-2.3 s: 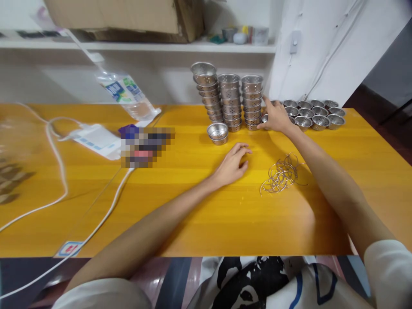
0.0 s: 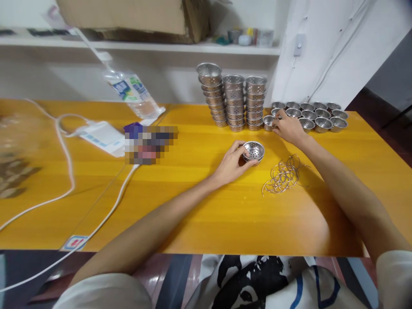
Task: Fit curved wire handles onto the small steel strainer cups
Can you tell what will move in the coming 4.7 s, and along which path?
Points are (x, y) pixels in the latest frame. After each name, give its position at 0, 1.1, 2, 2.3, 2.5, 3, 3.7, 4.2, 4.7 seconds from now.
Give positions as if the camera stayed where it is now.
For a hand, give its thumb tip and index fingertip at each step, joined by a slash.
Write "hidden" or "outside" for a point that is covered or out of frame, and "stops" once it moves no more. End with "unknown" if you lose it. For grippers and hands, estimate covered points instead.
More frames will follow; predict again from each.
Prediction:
small steel strainer cup: (253, 151) (249, 148) (252, 153) (254, 161) (255, 160) (259, 162) (260, 163) (260, 165) (261, 166)
small steel strainer cup: (252, 158) (248, 155) (235, 140) stops
curved wire handle: hidden hidden (280, 157) (288, 149) (287, 145) (290, 140) (266, 153) (260, 156) (261, 155)
left hand: (256, 161)/(248, 158) (252, 158)/(242, 155) (255, 164)/(245, 160) (257, 172)/(253, 155) (257, 172)/(254, 151) (259, 175)/(256, 150) (262, 175)/(257, 154) (263, 178)/(255, 157) (264, 178)/(258, 160)
right hand: (275, 128)/(274, 126) (289, 135)/(282, 136) (288, 154)/(282, 159) (291, 142)/(284, 146) (289, 140)/(284, 143) (282, 138)/(275, 126) (269, 152)/(266, 157) (262, 155)/(260, 158) (263, 154)/(261, 156)

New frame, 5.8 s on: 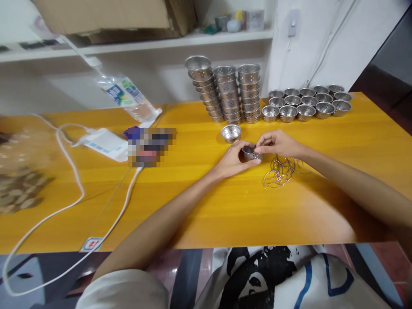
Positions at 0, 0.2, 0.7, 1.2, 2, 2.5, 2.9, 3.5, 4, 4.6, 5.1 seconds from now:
small steel strainer cup: (250, 153) (249, 155) (247, 157) (249, 149) (310, 129) (343, 118) stops
small steel strainer cup: (231, 134) (231, 134) (231, 134) (231, 134) (231, 134) (231, 134) (232, 133) (251, 146) (258, 154) stops
curved wire handle: (256, 149) (253, 151) (251, 157) (254, 148) hidden hidden hidden hidden hidden hidden hidden
curved wire handle: hidden hidden hidden hidden hidden hidden hidden (284, 148) (290, 147) (288, 146) (265, 143)
left hand: (260, 162)/(254, 150) (256, 164)/(254, 151) (253, 165)/(254, 153) (258, 160)/(252, 145) (248, 154)/(252, 143) (248, 156)/(252, 147) (243, 150)/(248, 144) (252, 155)/(246, 150) (259, 166)/(253, 143) stops
right hand: (254, 154)/(257, 151) (251, 158)/(261, 153) (248, 162)/(258, 156) (254, 154)/(249, 139) unknown

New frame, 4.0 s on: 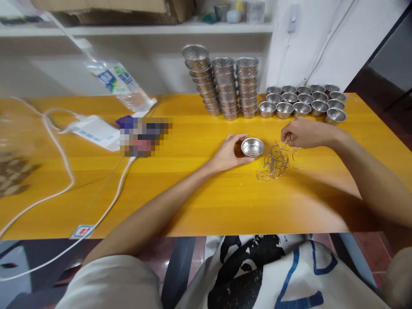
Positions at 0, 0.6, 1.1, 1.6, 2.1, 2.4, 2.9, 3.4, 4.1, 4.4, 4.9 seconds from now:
small steel strainer cup: (252, 149) (253, 149) (253, 148) (253, 149) (254, 149) (253, 150) (249, 147) (245, 148) stops
curved wire handle: (285, 143) (283, 142) (260, 138) (260, 138) (258, 139) (256, 139) (253, 138) (250, 147) stops
left hand: (254, 161)/(249, 137) (254, 162)/(251, 139) (256, 161)/(250, 140) (256, 161)/(250, 141) (256, 162)/(254, 143) (256, 159)/(254, 145) (251, 157)/(250, 144) stops
right hand: (292, 140)/(284, 144) (288, 138)/(286, 143) (263, 138)/(260, 141) (262, 138)/(260, 142) (260, 138)/(257, 139) (253, 136)/(255, 142) (257, 127)/(250, 133) (250, 150)/(251, 151) (246, 153)/(254, 153) stops

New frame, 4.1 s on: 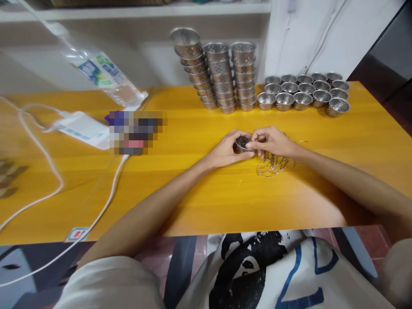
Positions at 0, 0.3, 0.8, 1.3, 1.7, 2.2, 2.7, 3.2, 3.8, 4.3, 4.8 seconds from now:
small steel strainer cup: (243, 144) (243, 145) (244, 144) (256, 135) (328, 105) (321, 108) stops
left hand: (255, 155)/(250, 141) (254, 154)/(249, 140) (252, 155)/(248, 140) (255, 152)/(249, 122) (245, 147)/(250, 126) (245, 147)/(252, 129) (245, 148)/(252, 132) stops
right hand: (245, 148)/(253, 148) (244, 147)/(253, 147) (244, 146)/(251, 148) (258, 130)/(259, 128) (329, 99)/(326, 94) (323, 102)/(321, 99) (343, 100)/(345, 103) (343, 98)/(337, 97) (340, 102)/(333, 98) (274, 62)/(274, 35) (240, 60)/(245, 54)

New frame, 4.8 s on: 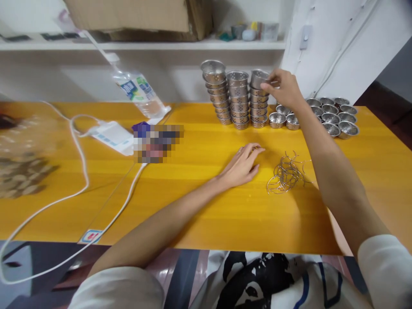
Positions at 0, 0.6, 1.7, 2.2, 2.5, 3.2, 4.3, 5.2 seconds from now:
small steel strainer cup: (260, 78) (258, 149) (259, 154) (262, 156) (262, 157) (261, 156) (261, 156) (261, 159)
curved wire handle: hidden hidden hidden (271, 143) (266, 142) (269, 146) (267, 146) (258, 153)
left hand: (258, 165)/(265, 151) (262, 161)/(255, 137) (262, 165)/(256, 144) (263, 168)/(257, 145) (263, 168)/(258, 147) (264, 165)/(256, 147) (264, 164)/(257, 151) (262, 169)/(259, 156)
right hand: (257, 86)/(262, 82) (264, 159)/(268, 155) unknown

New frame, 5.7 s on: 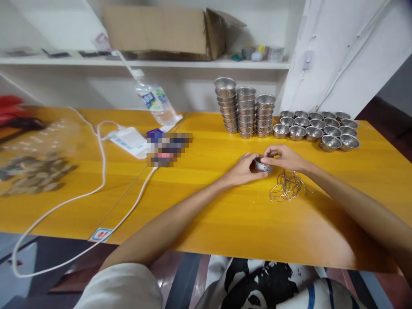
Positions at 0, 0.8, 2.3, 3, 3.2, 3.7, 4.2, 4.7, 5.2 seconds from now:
small steel strainer cup: (263, 165) (264, 165) (322, 141) (315, 144) (316, 144) (321, 143) stops
small steel strainer cup: (265, 101) (265, 101) (265, 101) (265, 101) (265, 101) (265, 101) (267, 98) (262, 154) (263, 160)
left hand: (267, 175)/(263, 161) (263, 175)/(264, 161) (256, 163)/(256, 145) (255, 164)/(257, 149) (254, 164)/(257, 149) (255, 164)/(259, 151) (255, 165)/(259, 151) (267, 168)/(259, 146) (263, 172)/(259, 150)
right hand: (261, 163)/(265, 161) (261, 165)/(268, 160) (322, 134)/(319, 130) (315, 137)/(314, 134) (314, 138)/(314, 136) (271, 108)/(269, 99) (260, 107)/(262, 100) (273, 164)/(269, 164) (308, 167)/(303, 167)

